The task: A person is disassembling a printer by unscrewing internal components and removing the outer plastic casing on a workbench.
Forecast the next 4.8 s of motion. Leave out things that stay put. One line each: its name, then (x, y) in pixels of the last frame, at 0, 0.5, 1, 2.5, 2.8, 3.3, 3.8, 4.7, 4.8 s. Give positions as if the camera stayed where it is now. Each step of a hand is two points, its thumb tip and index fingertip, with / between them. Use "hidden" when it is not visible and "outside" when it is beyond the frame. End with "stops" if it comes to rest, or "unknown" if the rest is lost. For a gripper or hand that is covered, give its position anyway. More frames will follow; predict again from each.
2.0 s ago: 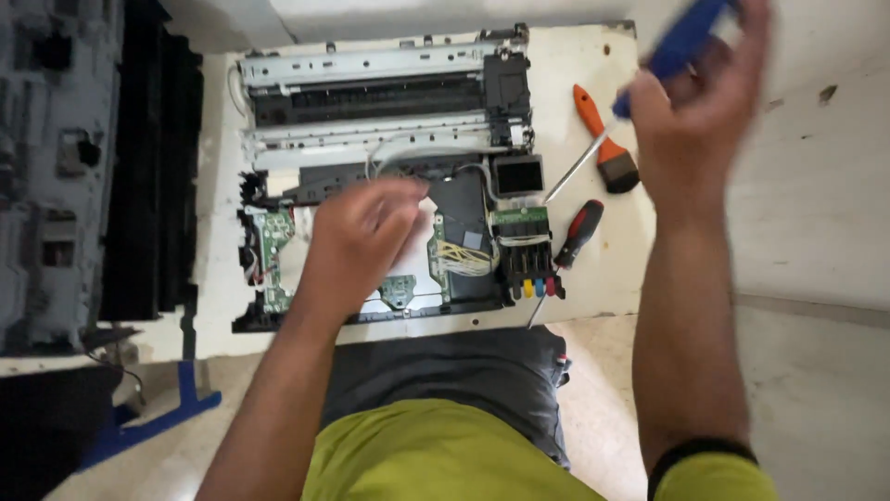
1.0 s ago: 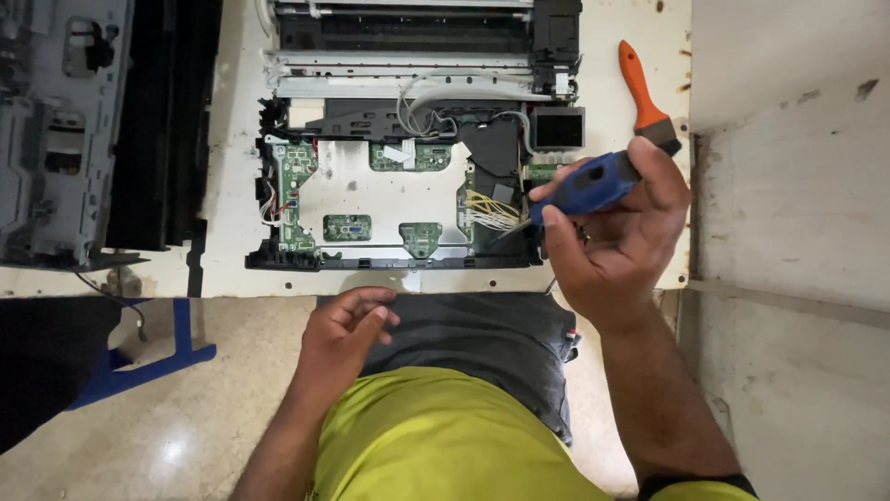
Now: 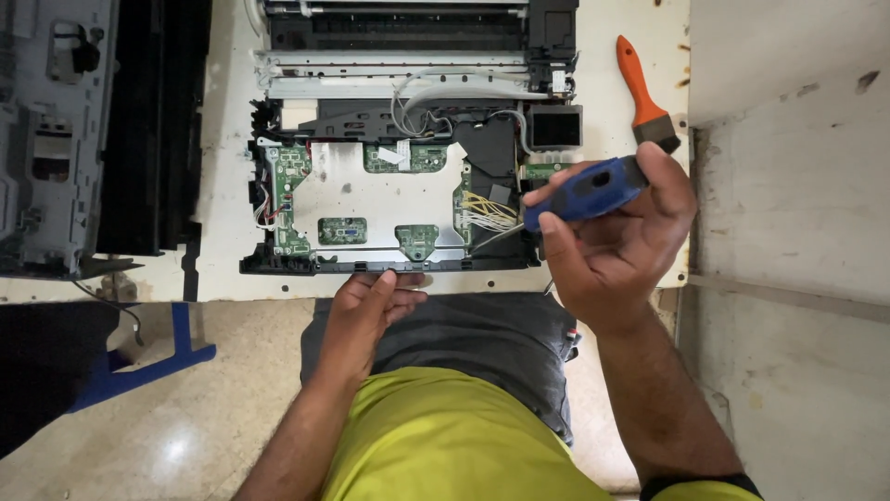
blue-handled screwdriver: (570, 199) (565, 197) (674, 87) (585, 50) (562, 63) stops
black and red screwdriver: (608, 206) (608, 206) (608, 206) (608, 206) (594, 206) (242, 327) outside outside outside
left hand: (393, 271)/(419, 281) (395, 271)/(417, 282) (439, 233)/(429, 191) (299, 305)/(299, 283) (307, 261)/(326, 256) (208, 274)/(204, 257) (249, 248)/(250, 232) (256, 251)/(259, 257) (260, 252)/(263, 253)
right hand: (551, 218)/(647, 159) (554, 216)/(650, 153) (633, 97)/(806, 22) (573, 72)/(611, 18) (598, 179)/(637, 163) (603, 111)/(698, 0) (112, 244)/(22, 178) (79, 283)/outside (95, 284)/(5, 257)

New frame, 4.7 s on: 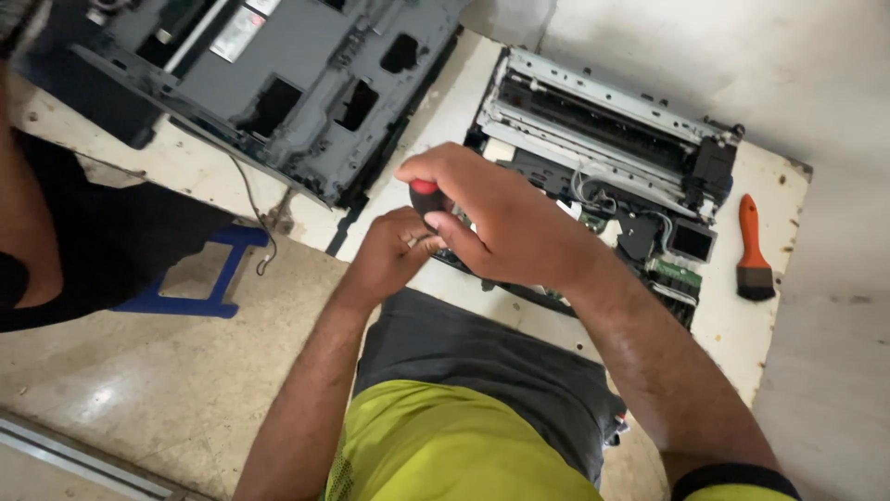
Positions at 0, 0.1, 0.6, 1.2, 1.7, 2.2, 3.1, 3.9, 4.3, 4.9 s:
black and red screwdriver: (428, 205) (430, 204) (501, 216) (847, 330) (730, 371) hidden (498, 158) (760, 367) (713, 356) (711, 320)
grey plastic printer casing: (285, 63) (285, 63) (285, 63) (299, 35) (297, 26) (287, 39) (317, 32) (317, 32) (311, 11) (302, 16)
left hand: (451, 239)/(444, 244) (449, 241)/(446, 243) (305, 258)/(277, 241) (256, 130)/(267, 122) (248, 100)/(266, 121) (253, 103)/(263, 129) (440, 255)/(399, 219) (385, 130)/(343, 95) (414, 47)/outside outside/(235, 7)
right hand: (431, 209)/(400, 170) (430, 214)/(403, 173) (477, 227)/(468, 176) (680, 249)/(703, 197) (691, 260)/(711, 209) (760, 187)/(752, 143) (514, 168)/(488, 164) (752, 330)/(770, 318) (690, 313)/(708, 313) (690, 292)/(704, 292)

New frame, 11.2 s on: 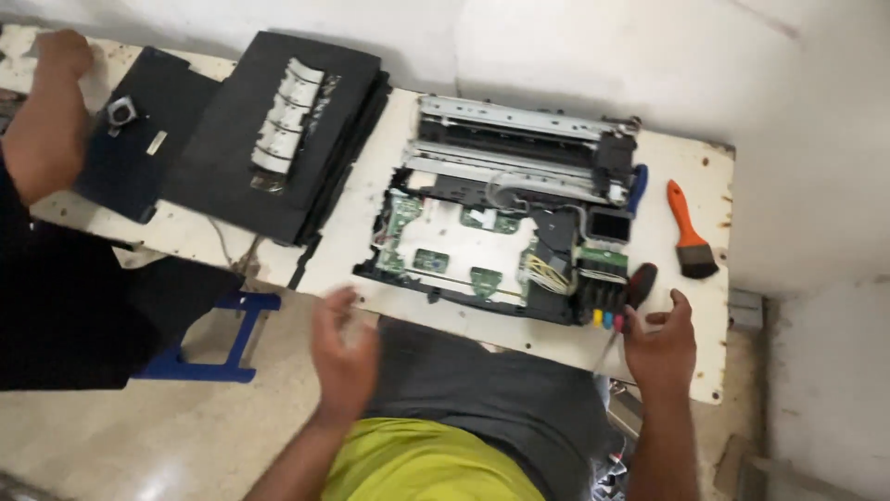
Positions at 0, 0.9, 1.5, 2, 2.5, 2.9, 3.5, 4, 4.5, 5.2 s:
black and red screwdriver: (633, 296) (426, 189) (406, 190) (408, 190) (395, 210) (371, 217) (385, 221) (367, 219) (375, 205) (373, 200)
left hand: (387, 321)/(375, 288) (378, 244)/(382, 205) (379, 241)/(406, 209) (380, 242)/(408, 209) (380, 242)/(408, 211) (382, 244)/(409, 213) (396, 228)/(401, 216) (401, 236)/(386, 235) (408, 236)/(415, 232) (425, 245)/(411, 241)
right hand: (635, 314)/(680, 292) (436, 207)/(446, 139) (400, 211)/(398, 150) (406, 215)/(401, 151) (405, 225)/(371, 173) (353, 209)/(346, 210) (359, 185)/(378, 196) (377, 234)/(352, 210) (374, 237)/(351, 182) (357, 203)/(389, 175)

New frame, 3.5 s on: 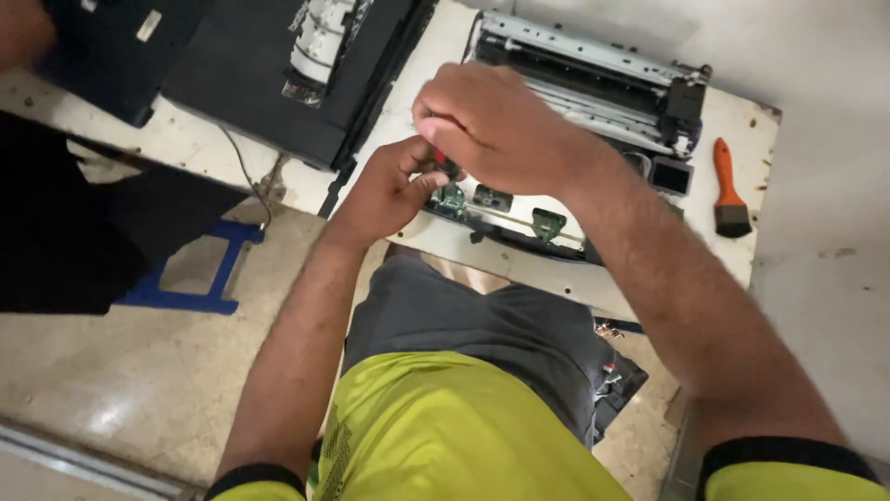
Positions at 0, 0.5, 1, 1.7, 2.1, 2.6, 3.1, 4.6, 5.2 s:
black and red screwdriver: (445, 160) (420, 161) (426, 145) (421, 140) (442, 127) (456, 134) (461, 138) (787, 312) (710, 250)
left hand: (448, 170)/(449, 158) (433, 182)/(420, 181) (441, 181)/(448, 178) (450, 192)/(437, 188) (460, 192)/(436, 186) (457, 188)/(456, 191) (457, 190)/(455, 194) (432, 192)/(422, 203) (604, 177)/(608, 164)
right hand: (428, 118)/(443, 132) (434, 174)/(411, 148) (429, 178)/(404, 118) (406, 143)/(441, 112) (414, 157)/(439, 93) (451, 138)/(464, 114) (458, 143)/(468, 121) (827, 338)/(843, 324) (708, 230)/(724, 226)

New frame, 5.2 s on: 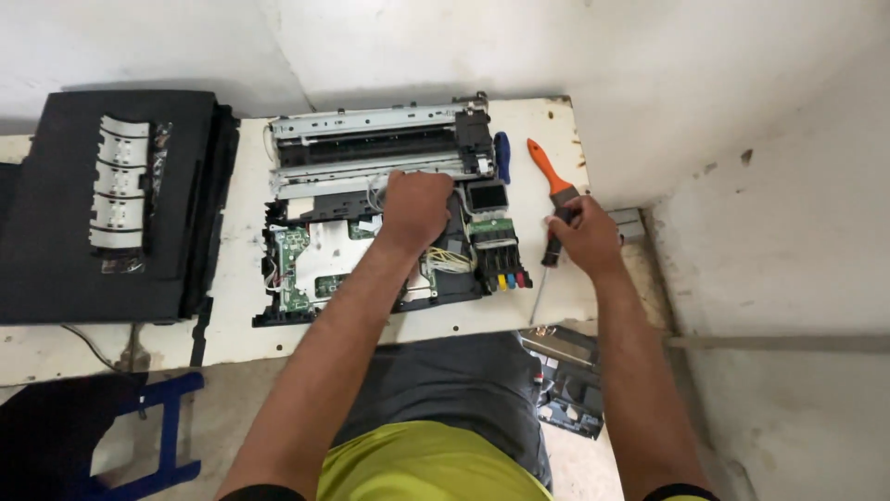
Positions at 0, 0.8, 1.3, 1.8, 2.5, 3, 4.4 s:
blue-handled screwdriver: (503, 163) (502, 148) (508, 154) (571, 135) (383, 214) (470, 144) (521, 185)
black and red screwdriver: (556, 239) (532, 242) (532, 242) (532, 242) (532, 242) (532, 242) (568, 231)
left hand: (445, 213)/(443, 201) (233, 400)/(237, 391) (256, 365)/(258, 351) (297, 326)/(298, 303) (421, 284)/(430, 277) (272, 276)/(281, 257) (277, 326)/(261, 281)
right hand: (555, 220)/(568, 209) (506, 170)/(499, 133) (522, 176)/(500, 145) (577, 142)/(589, 79) (403, 215)/(393, 205) (506, 112)/(502, 88) (570, 225)/(576, 195)

